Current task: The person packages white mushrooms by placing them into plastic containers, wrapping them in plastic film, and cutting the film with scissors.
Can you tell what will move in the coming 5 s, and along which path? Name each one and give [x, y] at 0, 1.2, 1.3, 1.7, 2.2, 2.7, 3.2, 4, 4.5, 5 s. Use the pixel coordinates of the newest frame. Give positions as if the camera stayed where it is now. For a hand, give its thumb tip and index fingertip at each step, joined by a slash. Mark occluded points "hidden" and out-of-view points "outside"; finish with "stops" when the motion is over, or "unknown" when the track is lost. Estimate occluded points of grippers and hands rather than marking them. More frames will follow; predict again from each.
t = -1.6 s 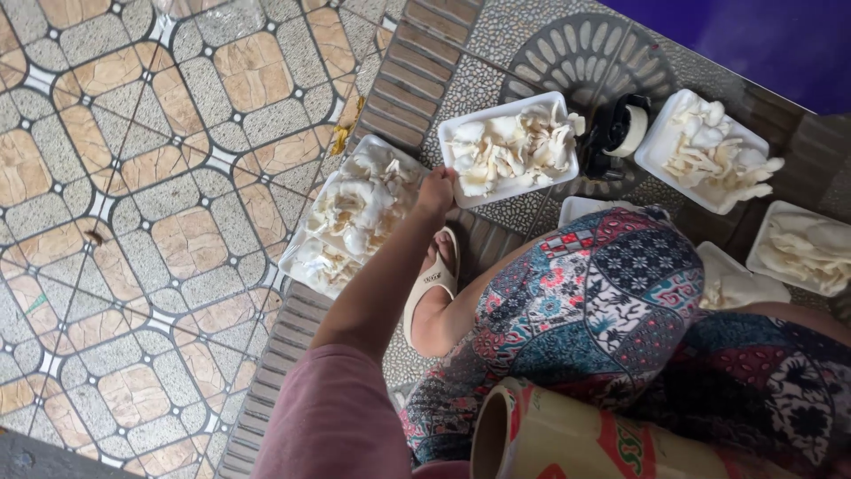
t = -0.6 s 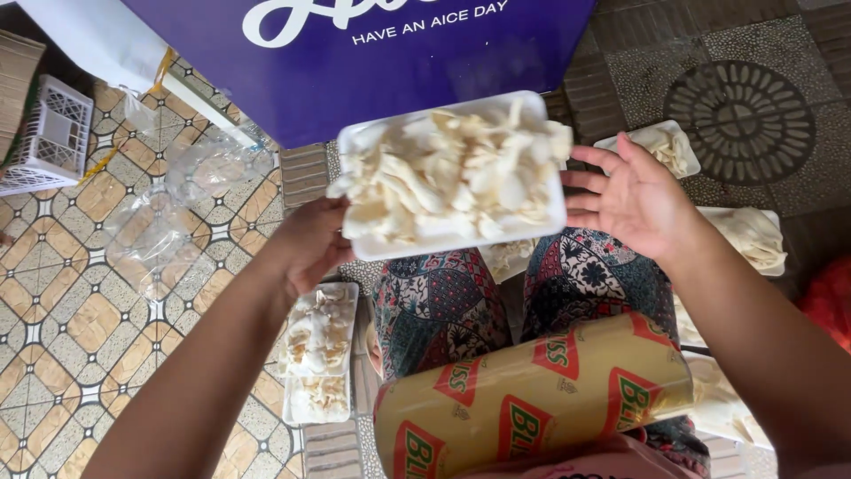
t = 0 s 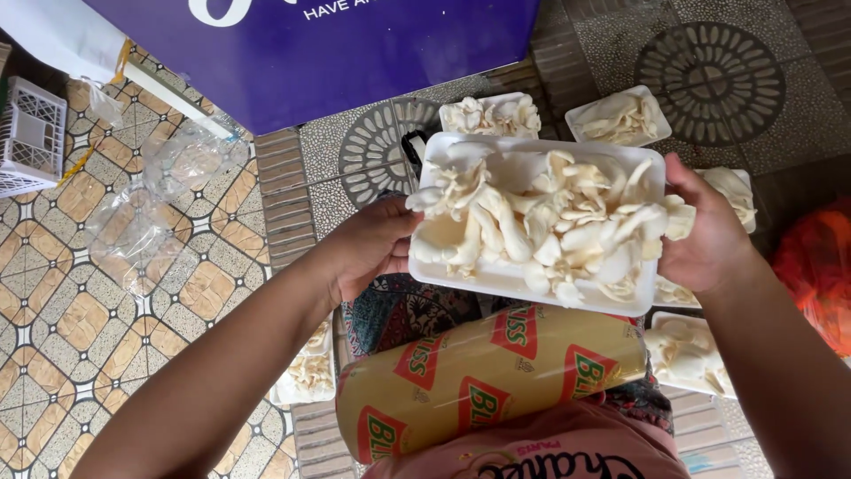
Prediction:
white foam tray of mushrooms: [539, 224] [577, 149] [589, 149] [532, 120] [469, 86] [477, 102] [508, 130] [520, 131] [530, 118] [541, 108]
loose white mushroom piece: [675, 217] [725, 133] [725, 133] [725, 133] [725, 133] [680, 152] [726, 70] hidden hidden hidden
left hand: [427, 211]/[441, 217] [490, 201]/[494, 192] [501, 201]/[504, 192] [482, 223]/[470, 188] [443, 150]/[433, 135] [431, 165]/[431, 153] [446, 173]/[448, 170] [450, 173]/[455, 174] [471, 178]/[474, 171] [488, 173]/[496, 167]
right hand: [668, 156]/[615, 173] [695, 190]/[669, 186] [726, 200]/[697, 196] [748, 204]/[746, 200] [613, 243]/[627, 234] [602, 242]/[611, 237] [687, 160]/[718, 137] [622, 83]/[657, 44] [627, 99]/[573, 89] [624, 85]/[573, 72]

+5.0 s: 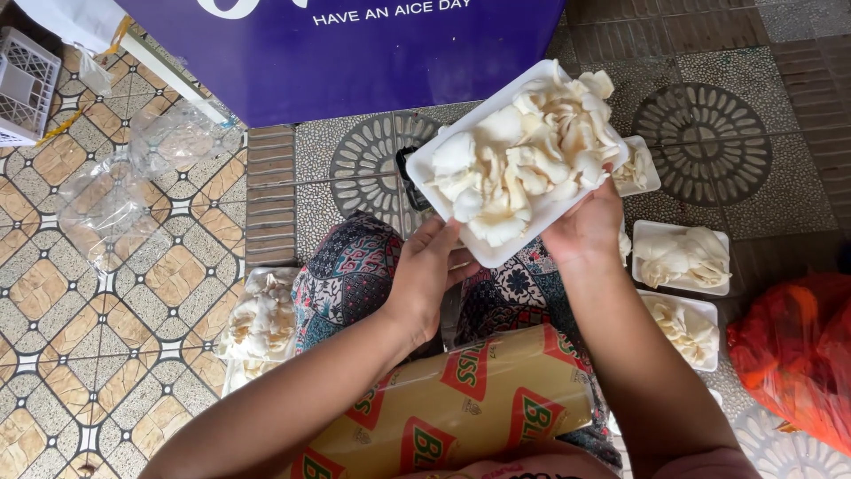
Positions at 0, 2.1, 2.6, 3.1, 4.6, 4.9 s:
white foam tray of mushrooms: [517, 162] hidden hidden hidden [432, 340] [428, 368]
roll of plastic cling film: [445, 403] [455, 407] [475, 415] [478, 411] hidden [416, 457]
left hand: [453, 223]/[465, 215] [548, 464]/[541, 468] outside outside unknown

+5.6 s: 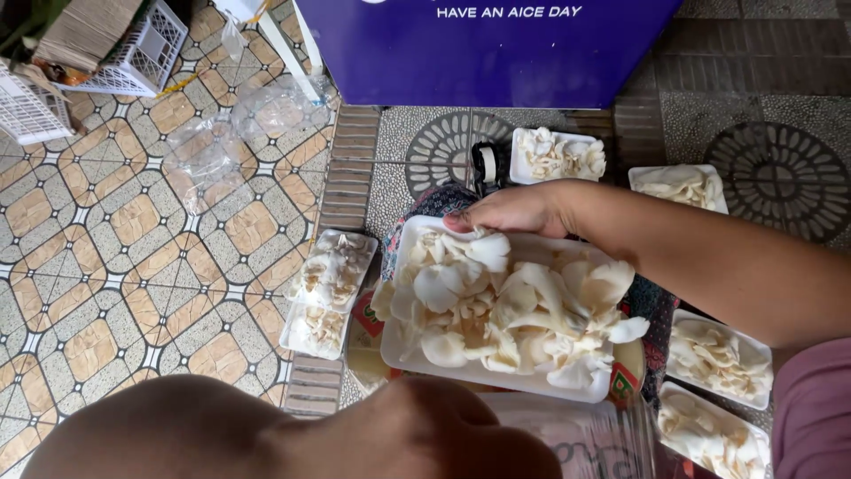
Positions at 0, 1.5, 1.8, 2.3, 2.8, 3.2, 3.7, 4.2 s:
white foam tray of mushrooms: [505, 306] [493, 338] [485, 343] [479, 344] [491, 328] [494, 327] stops
roll of plastic cling film: [492, 366] [408, 327] stops
red and blue scissors: hidden hidden hidden hidden hidden hidden [730, 401] [634, 381]
left hand: outside [505, 214]/[497, 214] [503, 221]/[507, 223] [500, 225]/[491, 235] [502, 223]/[487, 243] [502, 218]/[487, 237] [501, 224]/[483, 247] [496, 217]/[488, 245]
right hand: [446, 222]/[448, 251] [484, 224]/[459, 230] [517, 207]/[497, 216] [611, 239]/[594, 244] [622, 412]/[607, 400] [598, 414]/[618, 407] [782, 425]/[786, 409] [641, 391]/[636, 366]

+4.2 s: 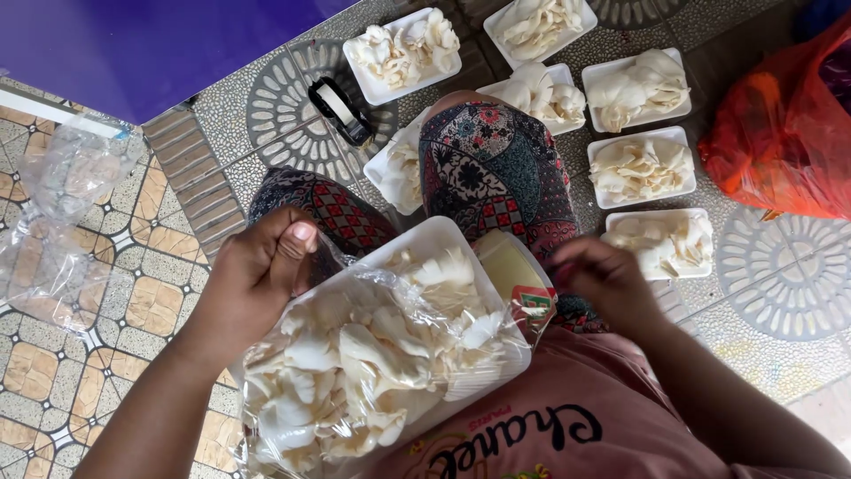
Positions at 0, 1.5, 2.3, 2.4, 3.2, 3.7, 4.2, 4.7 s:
white foam tray of mushrooms: [379, 349] [412, 354] [410, 374] [414, 370] [419, 361] stops
left hand: [300, 226]/[316, 258] [373, 213]/[365, 240] [379, 231]/[382, 235] [380, 235]/[385, 236] [377, 235]/[377, 243] [378, 235]/[378, 243] [374, 234]/[380, 242] [371, 237]/[375, 246]
right hand: [569, 281]/[554, 260] [522, 306]/[517, 315] [606, 154]/[572, 152] [615, 157]/[598, 155] [550, 198]/[546, 210] [572, 202]/[570, 218] [522, 116]/[518, 105] [539, 201]/[507, 203]

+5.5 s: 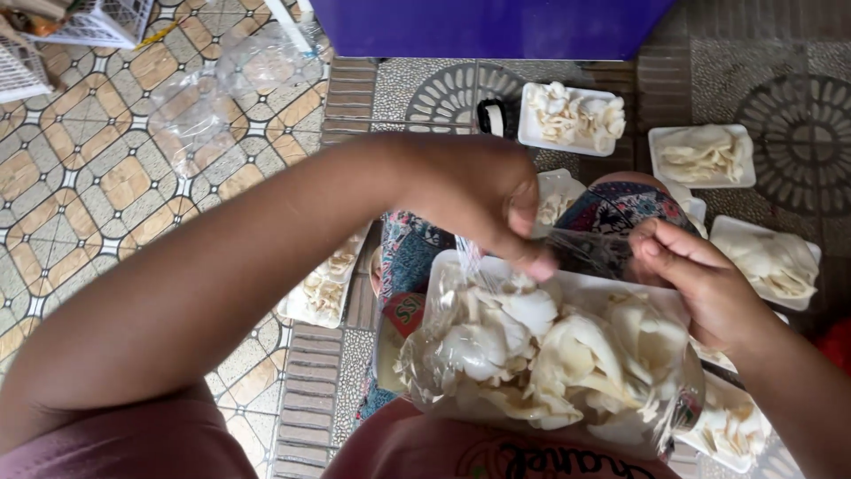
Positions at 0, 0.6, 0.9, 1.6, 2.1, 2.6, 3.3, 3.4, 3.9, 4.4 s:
left hand: [552, 276]/[512, 258] [517, 261]/[528, 270] [479, 272]/[533, 260] [370, 219]/[395, 247] [426, 213]/[437, 241] [448, 198]/[455, 215] [477, 190]/[494, 202] [464, 186]/[458, 227] [474, 243]/[464, 260] [481, 210]/[476, 212]
right hand: [645, 250]/[638, 250] [642, 250]/[630, 248] [642, 250]/[627, 238] [637, 253]/[627, 256] [636, 253]/[630, 256] [637, 252]/[631, 254] [638, 253]/[630, 253] [637, 250]/[632, 259] [642, 250]/[632, 256] [663, 237]/[653, 237]

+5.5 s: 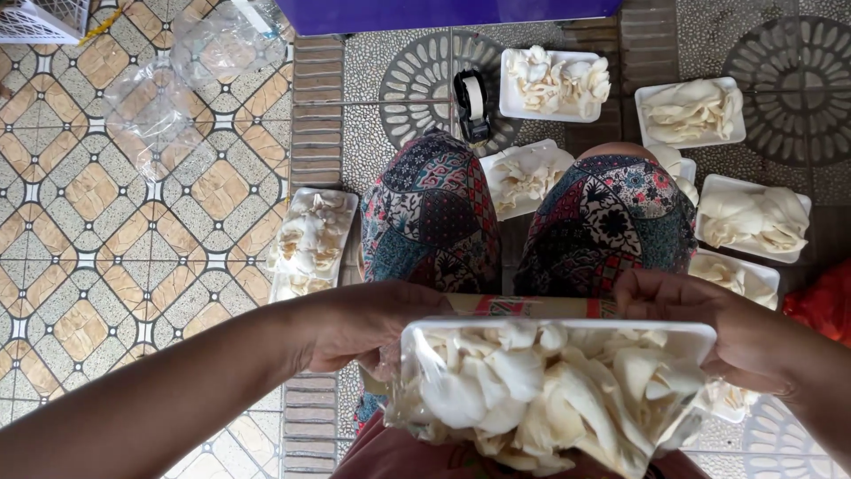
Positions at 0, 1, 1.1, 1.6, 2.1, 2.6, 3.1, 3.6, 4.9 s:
white foam tray of mushrooms: [552, 386] [579, 388] [576, 387] [573, 394] [560, 346] [543, 335] [551, 308] [546, 295] [530, 278]
red and blue scissors: hidden hidden hidden hidden hidden hidden hidden [729, 371] [667, 426]
left hand: [450, 323]/[448, 343] [395, 284]/[503, 274] [399, 331]/[506, 279] [413, 360]/[518, 320] [419, 284]/[506, 286] [427, 249]/[489, 267] [456, 214]/[513, 239] [454, 203]/[505, 219] [438, 205]/[535, 221]
right hand: [633, 311]/[630, 317] [707, 336]/[680, 314] [682, 327]/[644, 319] [675, 343]/[615, 334] [736, 348]/[710, 328] [701, 304]/[662, 277] [641, 345]/[635, 325] [715, 393]/[712, 369] [672, 264]/[644, 258]

